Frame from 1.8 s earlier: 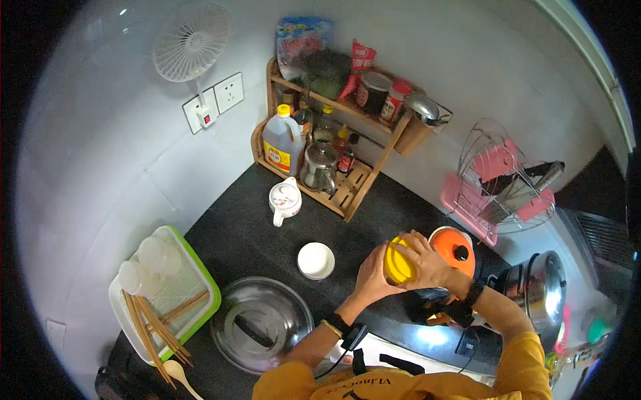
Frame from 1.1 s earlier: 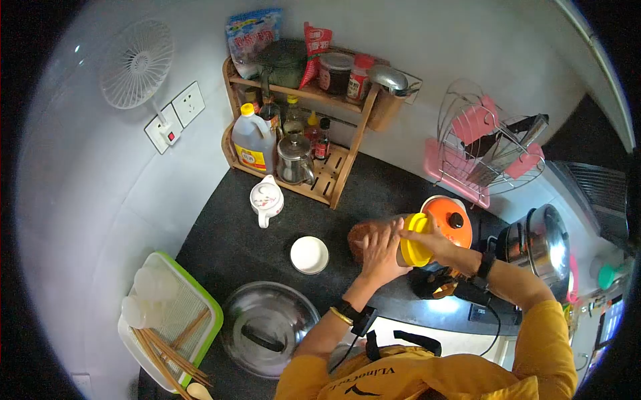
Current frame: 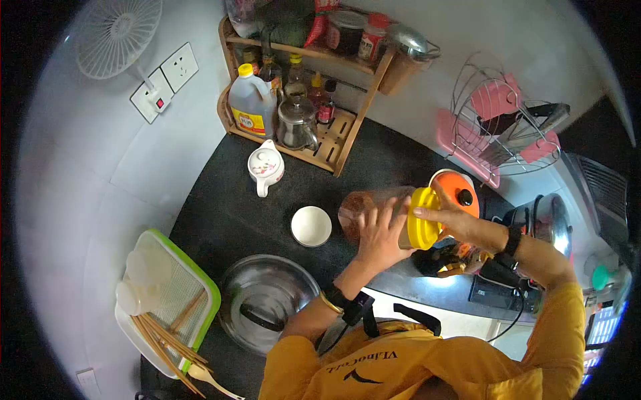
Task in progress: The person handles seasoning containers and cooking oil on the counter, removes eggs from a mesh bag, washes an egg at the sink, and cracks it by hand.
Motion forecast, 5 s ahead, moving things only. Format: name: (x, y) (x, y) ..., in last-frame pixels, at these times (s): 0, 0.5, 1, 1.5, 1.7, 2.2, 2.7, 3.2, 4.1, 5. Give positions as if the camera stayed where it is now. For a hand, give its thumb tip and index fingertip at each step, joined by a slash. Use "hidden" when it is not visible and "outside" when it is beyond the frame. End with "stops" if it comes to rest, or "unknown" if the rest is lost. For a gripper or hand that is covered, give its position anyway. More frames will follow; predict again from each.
clear plastic chili jar: (373, 213) (371, 211) (391, 226) (370, 218) (386, 232) (386, 201) (387, 199) (386, 202) (386, 202) hidden
yellow jar lid: (425, 217) (418, 210) (420, 218) (417, 219) (419, 226) (397, 268) (413, 267) stops
left hand: (411, 244)/(408, 197) (408, 242)/(402, 189) (411, 248)/(400, 196) (408, 246)/(406, 196) (399, 249)/(394, 198) (394, 226)/(368, 183) (405, 218)/(375, 185) (462, 288)/(460, 286) (537, 371)/(541, 368) (571, 336)/(575, 330)
right hand: (417, 212)/(435, 188) (417, 238)/(413, 177) (430, 255)/(417, 188) (409, 233)/(421, 180) (435, 251)/(398, 218) (397, 289)/(394, 246) (395, 304)/(397, 275) (482, 361)/(482, 361) (520, 382)/(519, 382) (587, 317)/(587, 315)

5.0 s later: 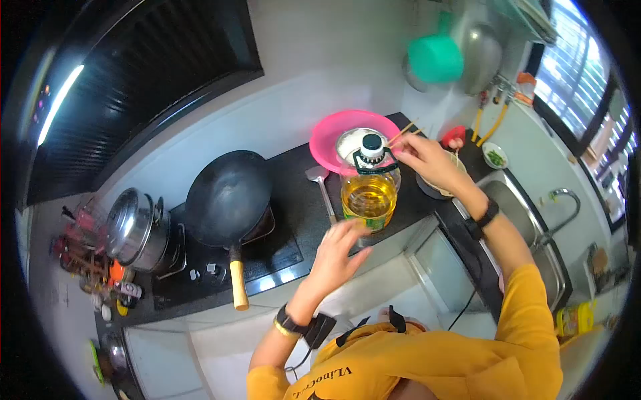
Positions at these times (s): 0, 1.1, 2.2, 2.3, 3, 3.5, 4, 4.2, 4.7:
large cooking oil bottle: (370, 190) (375, 179) (391, 166) (391, 166) (390, 168) (379, 187) (403, 132) (375, 145) (319, 175)
dark green bottle cap: (372, 142) (393, 118) hidden hidden hidden hidden hidden hidden hidden
left hand: (368, 250)/(366, 229) (393, 196)/(386, 175) (397, 193)/(389, 176) (399, 192)/(391, 175) (408, 168)/(394, 161) (403, 122)/(393, 128) (390, 82)/(384, 97) (336, 94)/(331, 113) (307, 164)/(277, 155)
right hand: (399, 151)/(401, 147) (397, 124)/(390, 110) (408, 217)/(410, 216) (408, 217)/(411, 217) (405, 220)/(403, 216) (398, 197)/(385, 205) unknown

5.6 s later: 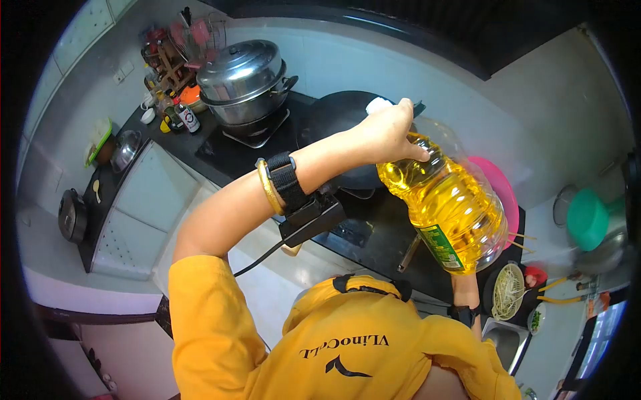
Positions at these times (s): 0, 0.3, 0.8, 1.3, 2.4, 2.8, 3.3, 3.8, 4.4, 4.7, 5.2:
left hand: (423, 156)/(405, 118) (417, 155)/(401, 108) (420, 149)/(402, 117) (419, 146)/(404, 113) (420, 143)/(402, 119) (420, 141)/(401, 116) (420, 141)/(401, 115) (420, 141)/(401, 116) (419, 141)/(401, 114) (419, 145)/(402, 117) (420, 129)/(405, 112)

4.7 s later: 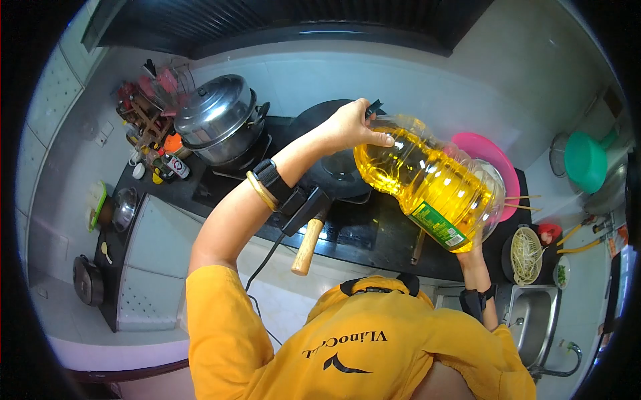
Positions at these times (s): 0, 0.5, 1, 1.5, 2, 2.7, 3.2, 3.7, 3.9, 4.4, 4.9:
large cooking oil bottle: (429, 182) (423, 185) (427, 188) (448, 204) (466, 280) (276, 354) (133, 296) (72, 245) (77, 240) (92, 235) hidden
left hand: (394, 142)/(372, 119) (391, 127)/(373, 113) (399, 127)/(384, 112) (460, 139)/(443, 139) (499, 286)/(492, 273) outside/(194, 395) (79, 297)/(82, 295) (65, 228)/(66, 230) (71, 228)/(72, 229) (78, 229)/(80, 227) (117, 231)/(113, 219)
right hand: (474, 205)/(462, 199) (451, 216)/(439, 211) (446, 230)/(433, 225) (448, 237)/(432, 233) (444, 309)/(433, 300) (302, 333)/(293, 328) (180, 309)/(180, 307) (146, 256)/(149, 261) (146, 247)/(149, 250) (153, 246)/(159, 249) (212, 319)/(215, 322)

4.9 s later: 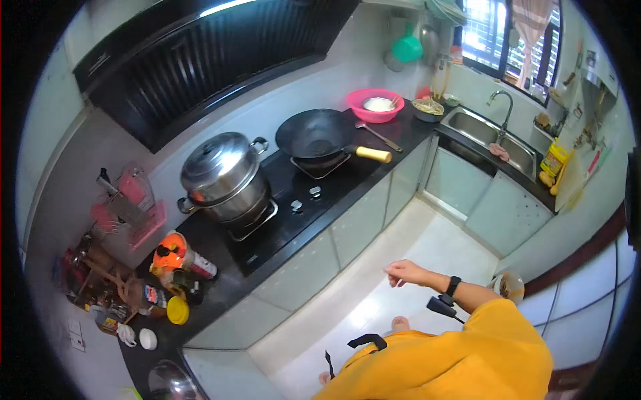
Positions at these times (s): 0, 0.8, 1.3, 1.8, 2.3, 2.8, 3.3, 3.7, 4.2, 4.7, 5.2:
red mesh bag of eggs: (425, 93) (425, 93) (425, 93) (423, 97) (428, 89) (443, 83) (461, 87) (473, 89) (487, 99) (494, 109) (497, 114)
left hand: (211, 384)/(190, 378) (442, 157)/(438, 150) (434, 115)/(429, 113) (433, 91)/(430, 91) (431, 88)/(430, 89) (447, 82)/(446, 81) (456, 84)/(458, 85) (461, 69)/(466, 76) (485, 87)/(485, 89) (494, 101)/(494, 102) (497, 108)/(497, 109)
right hand: (399, 261)/(401, 269) (478, 120)/(476, 119) (446, 93)/(447, 93) (425, 92)/(424, 89) (430, 82)/(430, 84) (445, 78)/(444, 78) (462, 78)/(461, 81) (471, 82)/(471, 85) (489, 96)/(487, 99) (499, 106)/(498, 107) (500, 108)/(499, 109)

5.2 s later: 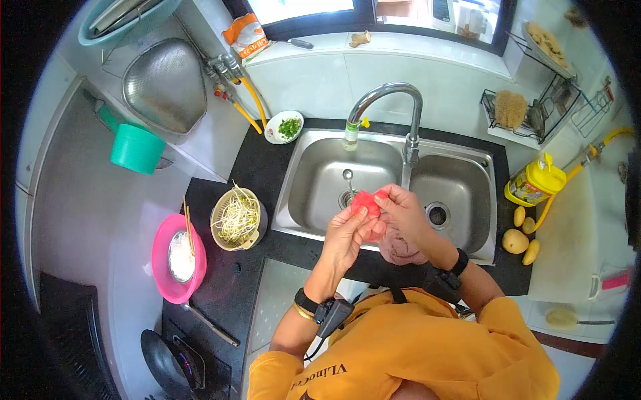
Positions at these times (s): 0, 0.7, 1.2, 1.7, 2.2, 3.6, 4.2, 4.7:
red mesh bag of eggs: (370, 211) (367, 202) (358, 199) (359, 207) (364, 214) (367, 232) (335, 215) (335, 215)
left hand: (363, 206)/(367, 200) (342, 194)/(349, 191) (334, 187)/(343, 186) (338, 189)/(347, 188) (359, 188)/(362, 192) (373, 187)/(374, 197) (390, 187)/(391, 194) (413, 205)/(408, 211)
right hand: (377, 195)/(373, 195) (388, 191)/(380, 189) (376, 205)/(369, 199) (378, 196)/(381, 190) (372, 224)/(372, 214) (360, 234)/(363, 233) (345, 221)/(336, 202) (331, 197)/(324, 204)

